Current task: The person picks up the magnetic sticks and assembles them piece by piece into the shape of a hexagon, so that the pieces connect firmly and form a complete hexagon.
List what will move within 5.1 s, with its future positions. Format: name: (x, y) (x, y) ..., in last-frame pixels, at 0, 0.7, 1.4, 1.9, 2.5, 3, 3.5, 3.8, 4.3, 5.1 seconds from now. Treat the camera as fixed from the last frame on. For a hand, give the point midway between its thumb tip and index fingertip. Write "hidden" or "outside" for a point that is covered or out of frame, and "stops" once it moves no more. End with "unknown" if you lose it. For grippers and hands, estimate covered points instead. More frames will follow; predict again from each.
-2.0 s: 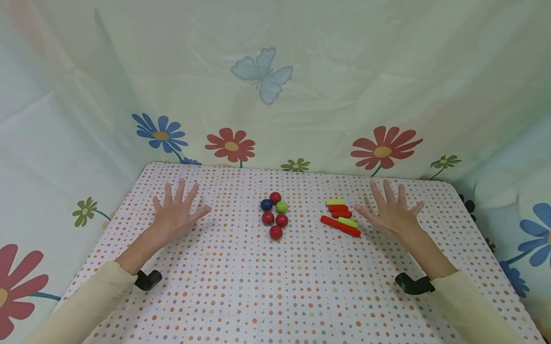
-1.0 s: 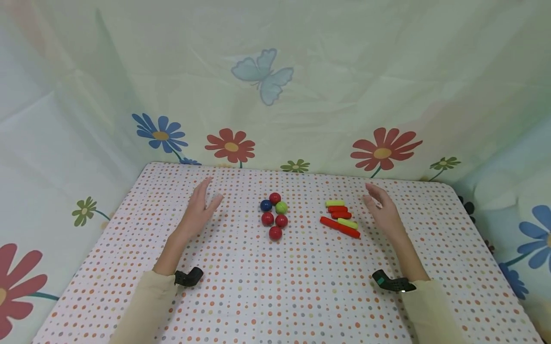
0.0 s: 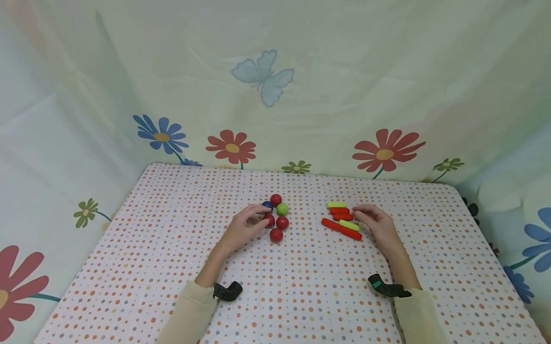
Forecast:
red magnetic stick: (352, 233) (352, 233) (353, 234) (355, 235) (358, 232) (358, 231) (359, 230) (360, 229) (357, 224) (319, 228)
right hand: (366, 210) (365, 227) (357, 233) (356, 233) (359, 229) (361, 227) (362, 226) (363, 224) (362, 221) (328, 226)

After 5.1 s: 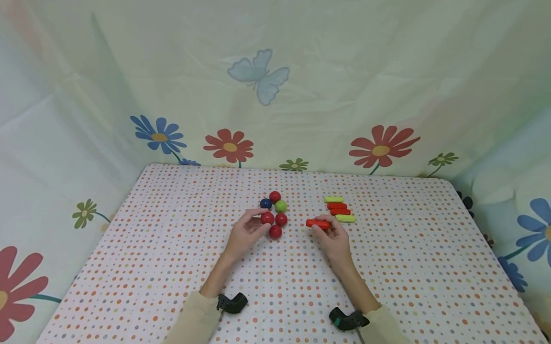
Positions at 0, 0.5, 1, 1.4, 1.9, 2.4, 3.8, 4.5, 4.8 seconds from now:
red magnetic ball: (267, 219) (272, 227) (273, 228) (272, 229) (272, 229) (272, 229) (270, 231) (261, 231) (264, 230)
red magnetic stick: (318, 224) (303, 227) (301, 227) (298, 227) (296, 228) (295, 229) (286, 223) (257, 214) (250, 218)
left hand: (280, 219) (285, 229) (287, 229) (286, 230) (286, 229) (286, 230) (285, 230) (275, 222) (270, 220)
right hand: (326, 222) (315, 223) (314, 224) (311, 226) stops

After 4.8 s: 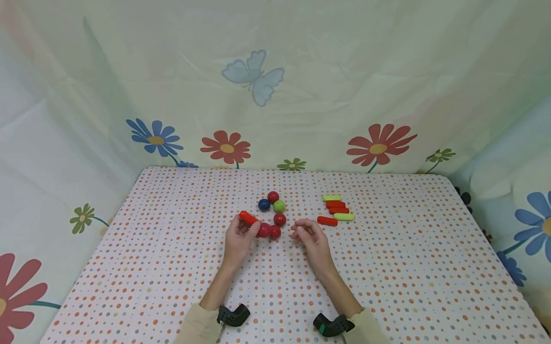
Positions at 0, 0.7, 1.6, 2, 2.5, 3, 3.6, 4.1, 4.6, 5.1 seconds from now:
red magnetic ball: (263, 230) (260, 218) (260, 224) (267, 230) (274, 239) (267, 229) stops
red magnetic stick: (249, 219) hidden (248, 232) (254, 236) (259, 243) (255, 236) stops
red magnetic stick: (327, 221) (327, 221) (325, 221) (323, 223) (321, 222) (318, 222) (312, 223) (299, 230) (294, 232) (292, 232)
red magnetic ball: (280, 220) (280, 220) (280, 220) (280, 220) (280, 220) (283, 218) (293, 218) stops
red magnetic ball: (275, 232) (275, 232) (275, 232) (275, 232) (274, 228) (269, 216) (264, 199) stops
left hand: (269, 220) (269, 215) (274, 223) (280, 230) (287, 238) (282, 229) stops
right hand: (308, 225) (315, 222) (336, 221) (333, 223) (328, 222) (325, 222) (319, 222) (306, 230) (301, 231) (301, 232)

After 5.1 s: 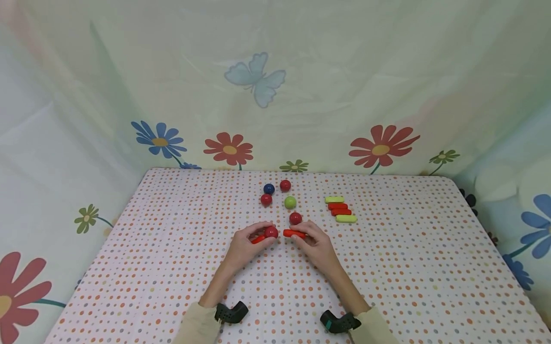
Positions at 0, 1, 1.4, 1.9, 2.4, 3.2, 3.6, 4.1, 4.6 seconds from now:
red magnetic ball: (271, 233) (269, 233) (259, 232) hidden hidden hidden hidden hidden hidden
red magnetic stick: (294, 233) (287, 231) (275, 227) (263, 225) stops
red magnetic ball: (295, 219) (295, 219) (295, 219) (295, 219) (295, 219) (295, 219) (288, 221) (279, 225) (279, 226)
left hand: (285, 233) (286, 233) (279, 228) (271, 226) (278, 225) (275, 224) (276, 226) stops
right hand: (303, 234) (306, 228) (317, 221) (313, 219) (301, 213) (303, 217) (297, 220) (290, 224) (290, 225)

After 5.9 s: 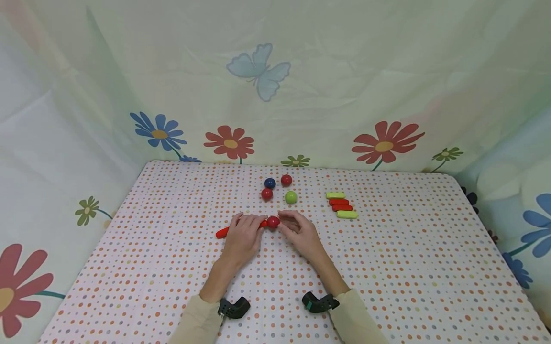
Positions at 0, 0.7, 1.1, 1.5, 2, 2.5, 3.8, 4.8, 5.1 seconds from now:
red magnetic ball: (273, 223) (266, 225) (259, 224) stops
yellow-green magnetic stick: (348, 214) (348, 214) (347, 214) (347, 214) (345, 216) (345, 217) (343, 219) (336, 215) (335, 214)
right hand: (292, 218) (348, 210) (364, 212) (361, 215) (360, 218) (359, 217) (356, 218) (349, 216) (346, 215)

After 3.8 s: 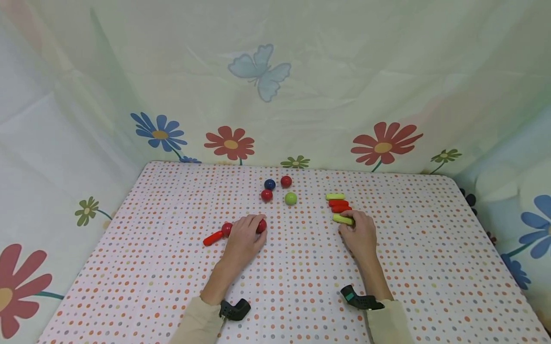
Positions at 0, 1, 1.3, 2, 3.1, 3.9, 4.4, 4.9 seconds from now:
yellow-green magnetic stick: (343, 220) (335, 216) (335, 215) (301, 225) (279, 218) (278, 219) stops
right hand: (356, 219) (348, 217) (345, 217) (312, 226) (292, 216) (290, 218) (289, 218) (298, 208)

